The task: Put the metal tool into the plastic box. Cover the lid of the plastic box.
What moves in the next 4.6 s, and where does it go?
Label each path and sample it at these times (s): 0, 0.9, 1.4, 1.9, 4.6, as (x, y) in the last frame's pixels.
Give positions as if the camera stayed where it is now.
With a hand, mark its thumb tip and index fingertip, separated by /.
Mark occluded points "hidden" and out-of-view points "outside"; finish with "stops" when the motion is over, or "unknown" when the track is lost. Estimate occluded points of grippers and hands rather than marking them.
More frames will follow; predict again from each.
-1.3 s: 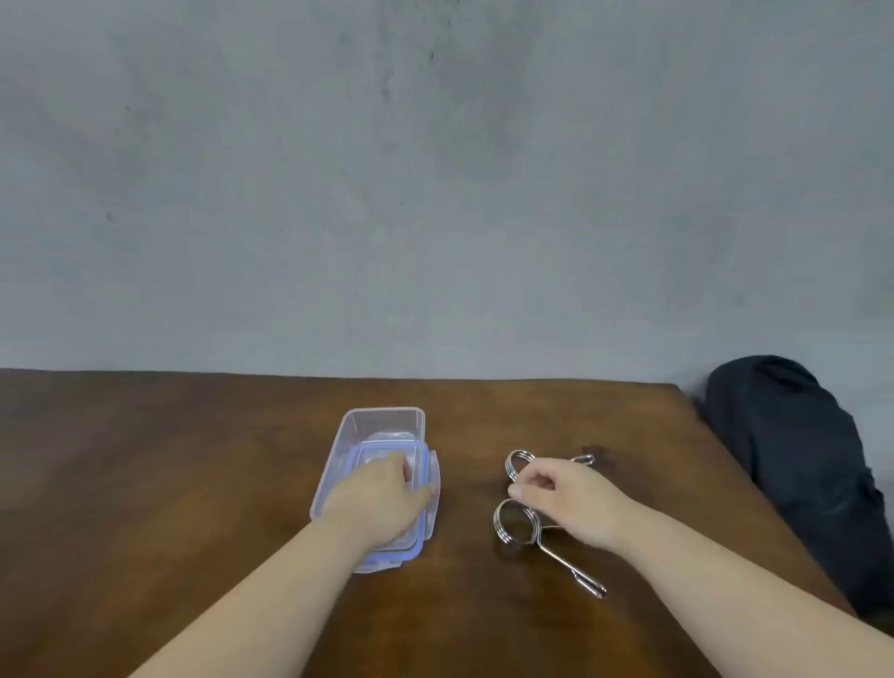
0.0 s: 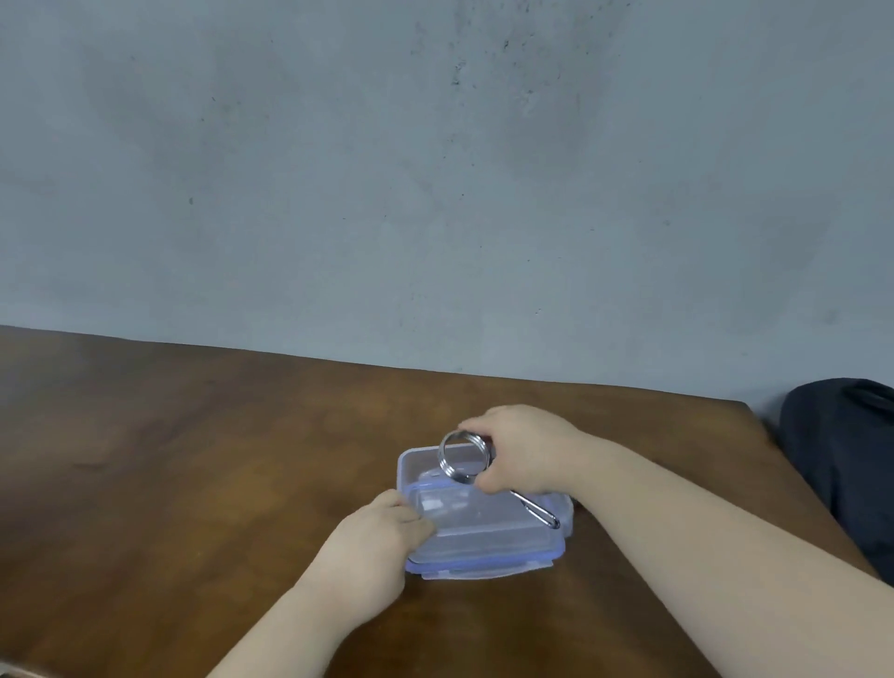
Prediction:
clear plastic box: (478, 500) (526, 526) (528, 527) (528, 528) (559, 512)
clear lid with blue rim: (483, 528) (526, 552) (526, 552) (526, 552) (555, 498)
metal spring clamp: (493, 475) (536, 513) stops
metal spring clamp: (601, 480) (601, 480) (604, 487) (616, 407) (565, 507)
left hand: (377, 570)/(426, 551) (466, 570)/(441, 474) (472, 581)/(480, 503) (476, 577)/(481, 500) (471, 408)/(489, 430)
right hand: (482, 484)/(468, 454) (574, 419)/(560, 412) (586, 502)/(579, 476) (583, 416)/(579, 371) (658, 447)/(632, 467)

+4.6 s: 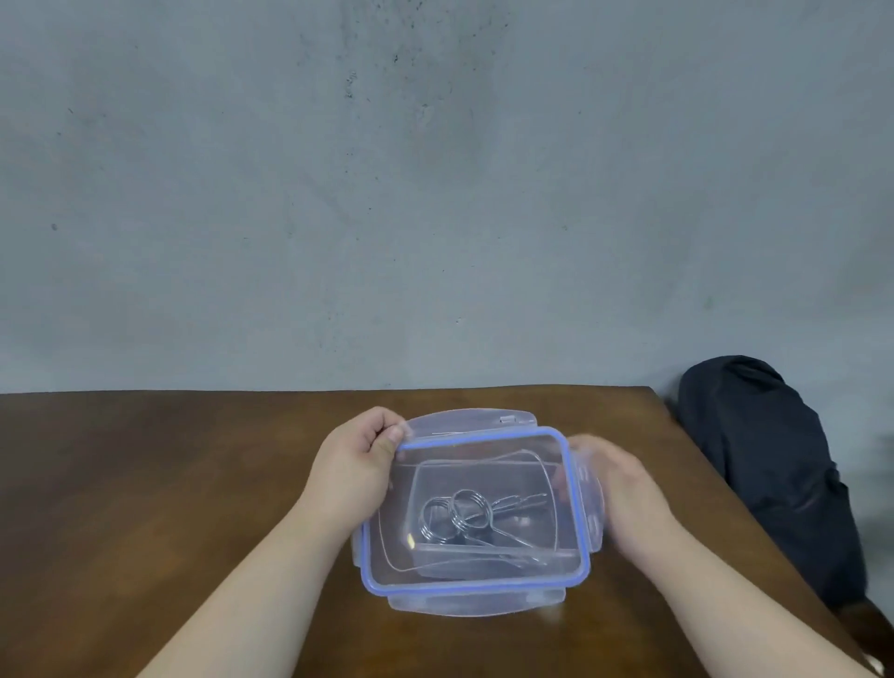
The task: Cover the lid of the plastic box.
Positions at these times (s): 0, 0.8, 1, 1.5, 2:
clear lid with blue rim: (475, 512) (495, 502) stops
left hand: (387, 430)/(404, 450) (419, 463)/(423, 475) (412, 470)/(418, 479) (429, 470)/(432, 443) (459, 489)/(456, 454)
right hand: (568, 445)/(547, 467) (551, 452)/(555, 476) (548, 454)/(547, 474) (549, 457)/(535, 450) (540, 453)/(524, 447)

